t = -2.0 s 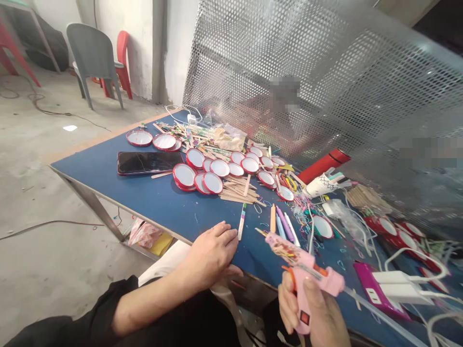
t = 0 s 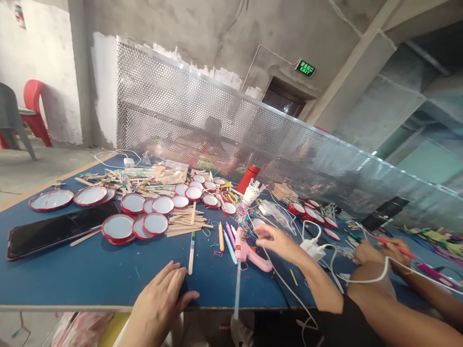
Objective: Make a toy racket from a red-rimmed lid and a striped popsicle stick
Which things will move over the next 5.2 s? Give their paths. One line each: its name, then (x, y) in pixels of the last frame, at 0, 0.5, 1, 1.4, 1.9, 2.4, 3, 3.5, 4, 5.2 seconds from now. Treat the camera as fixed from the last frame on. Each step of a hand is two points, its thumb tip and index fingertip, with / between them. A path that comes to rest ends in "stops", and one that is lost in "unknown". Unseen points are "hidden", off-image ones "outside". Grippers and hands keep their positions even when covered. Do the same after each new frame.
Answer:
pink hot glue gun: (246, 251) (246, 251) (246, 251) (246, 251) (246, 251) (246, 251) (246, 251) (243, 246) (245, 249) (238, 255)
left hand: (197, 291)/(188, 274) (198, 291)/(190, 274) (196, 294)/(189, 276) (182, 292)/(191, 297) (176, 266)/(186, 271) (176, 255)/(169, 271) (171, 256)/(161, 279) (165, 255)/(159, 275) (167, 254)/(162, 272) (179, 266)/(183, 273)
right hand: (260, 240)/(252, 231) (252, 220)/(253, 214) (211, 194)/(213, 190) (221, 210)/(219, 214) (206, 242)/(200, 250) (222, 214)/(222, 221) (221, 232)/(224, 236) (245, 236)/(247, 241) (255, 262)/(259, 260) (224, 231)/(225, 240)

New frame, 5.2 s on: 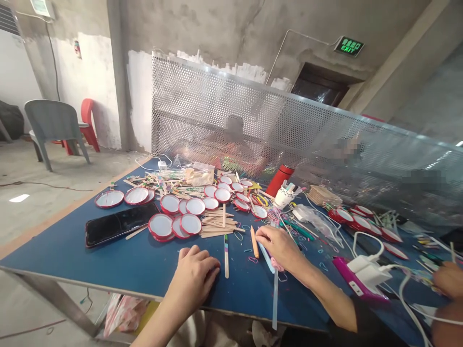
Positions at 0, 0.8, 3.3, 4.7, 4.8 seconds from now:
red-rimmed lid: (190, 225) (190, 225) (212, 268) (208, 274) (209, 276)
left hand: (215, 265)/(219, 272) (222, 272)/(226, 277) (209, 250)/(210, 260) (202, 257)/(205, 258) (203, 258)/(205, 259)
right hand: (258, 234)/(259, 243) (255, 234)/(256, 242) (254, 203)/(256, 199) (199, 258)/(197, 253) (201, 257)/(203, 256)

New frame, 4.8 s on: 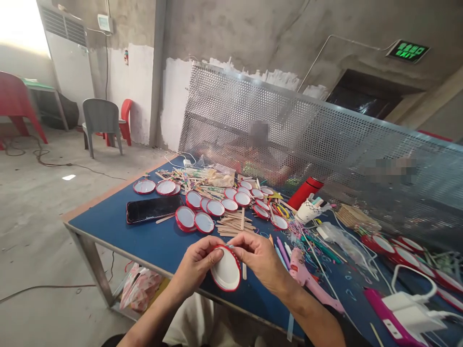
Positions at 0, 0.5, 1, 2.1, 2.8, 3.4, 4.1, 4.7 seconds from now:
red-rimmed lid: (226, 269) (230, 277) (231, 276) (231, 284) (230, 286) (230, 268) (228, 264) (225, 275)
light blue rubber band: (229, 247) (234, 251) (238, 247) hidden (232, 252) (226, 294) (227, 288) (224, 264)
left hand: (226, 249)/(226, 251) (232, 255)/(229, 260) (234, 257)/(231, 262) (238, 264)/(230, 261) (241, 263)/(226, 264) (228, 251)/(219, 254) (221, 254)/(215, 248) (218, 260)/(221, 252)
right hand: (224, 247)/(225, 249) (232, 248)/(233, 252) (242, 239)/(243, 247) (229, 245)/(235, 250) (233, 244)/(241, 254) (227, 295)/(225, 311) (241, 301)/(237, 307) (222, 227)/(223, 234)

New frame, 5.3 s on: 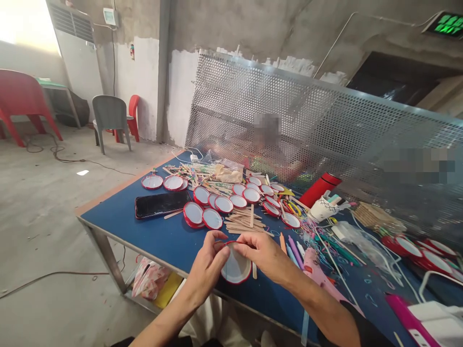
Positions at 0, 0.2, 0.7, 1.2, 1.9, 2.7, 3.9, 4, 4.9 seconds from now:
red-rimmed lid: (236, 262) (236, 261) (235, 268) (231, 273) (232, 276) (232, 267) (232, 272) stops
red-rimmed lid: (212, 219) (212, 219) (215, 227) (217, 231) stops
light blue rubber band: (230, 242) (230, 242) (230, 244) (230, 245) (246, 257) (236, 292) hidden hidden hidden
left hand: (228, 248)/(227, 242) (231, 247)/(227, 250) (236, 246)/(228, 255) (237, 246)/(231, 246) (239, 249)/(230, 255) (230, 245)/(225, 250) (232, 257)/(233, 254) (231, 258)/(231, 253) (231, 253)/(233, 250)
right hand: (233, 245)/(239, 255) (230, 229)/(236, 243) (225, 216)/(227, 222) (233, 241)/(237, 249) (262, 260)/(260, 272) (242, 305)/(236, 322) (241, 261)/(237, 272) (243, 260)/(240, 273) (269, 250)/(267, 262)

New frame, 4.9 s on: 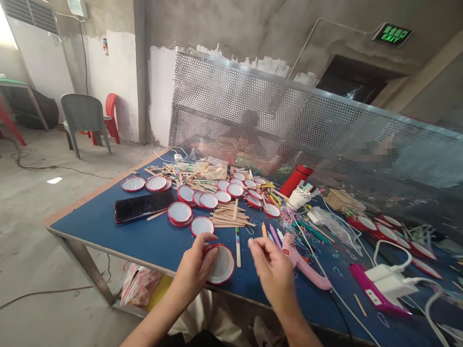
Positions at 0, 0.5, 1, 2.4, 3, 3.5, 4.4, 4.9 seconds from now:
red-rimmed lid: (219, 263) (219, 265) (220, 269) (221, 286) (223, 280) (223, 267) (222, 271) (220, 273)
pink rubber band: hidden hidden hidden (220, 253) (233, 273) (222, 274) (224, 258) (222, 258)
left hand: (215, 248)/(218, 244) (218, 247)/(222, 250) (220, 248)/(222, 254) (226, 261)/(217, 261) (226, 254)/(214, 256) (222, 247)/(211, 253) (222, 255)/(215, 257) (220, 260)/(214, 253)
right hand: (250, 240)/(248, 251) (253, 220)/(255, 218) (250, 211)/(254, 208) (227, 235)/(228, 245) (244, 278)/(239, 287) (232, 290)/(227, 294) (235, 270)/(228, 273) (224, 257)/(227, 269)

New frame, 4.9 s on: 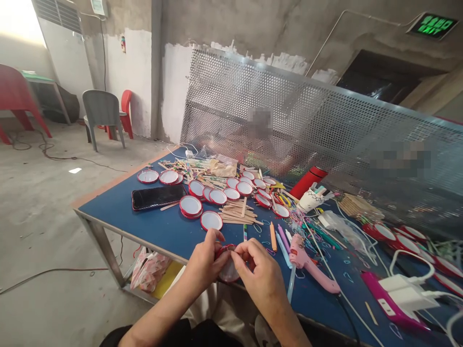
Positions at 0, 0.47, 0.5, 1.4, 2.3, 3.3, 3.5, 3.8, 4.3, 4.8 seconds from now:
left hand: (227, 251)/(223, 245) (228, 252)/(223, 243) (228, 253)/(223, 243) (227, 257)/(225, 249) (226, 257)/(222, 252) (227, 256)/(223, 250) (228, 254)/(232, 245) (226, 251)/(230, 245) (227, 250)/(226, 246) (228, 246)/(223, 242)
right hand: (233, 248)/(235, 260) (239, 246)/(233, 253) (238, 244)/(233, 252) (238, 238)/(238, 247) (239, 243)/(240, 254) (241, 253)/(235, 252) (238, 250)/(233, 252) (241, 257)/(237, 254) (236, 254)/(230, 252) (242, 258)/(234, 258)

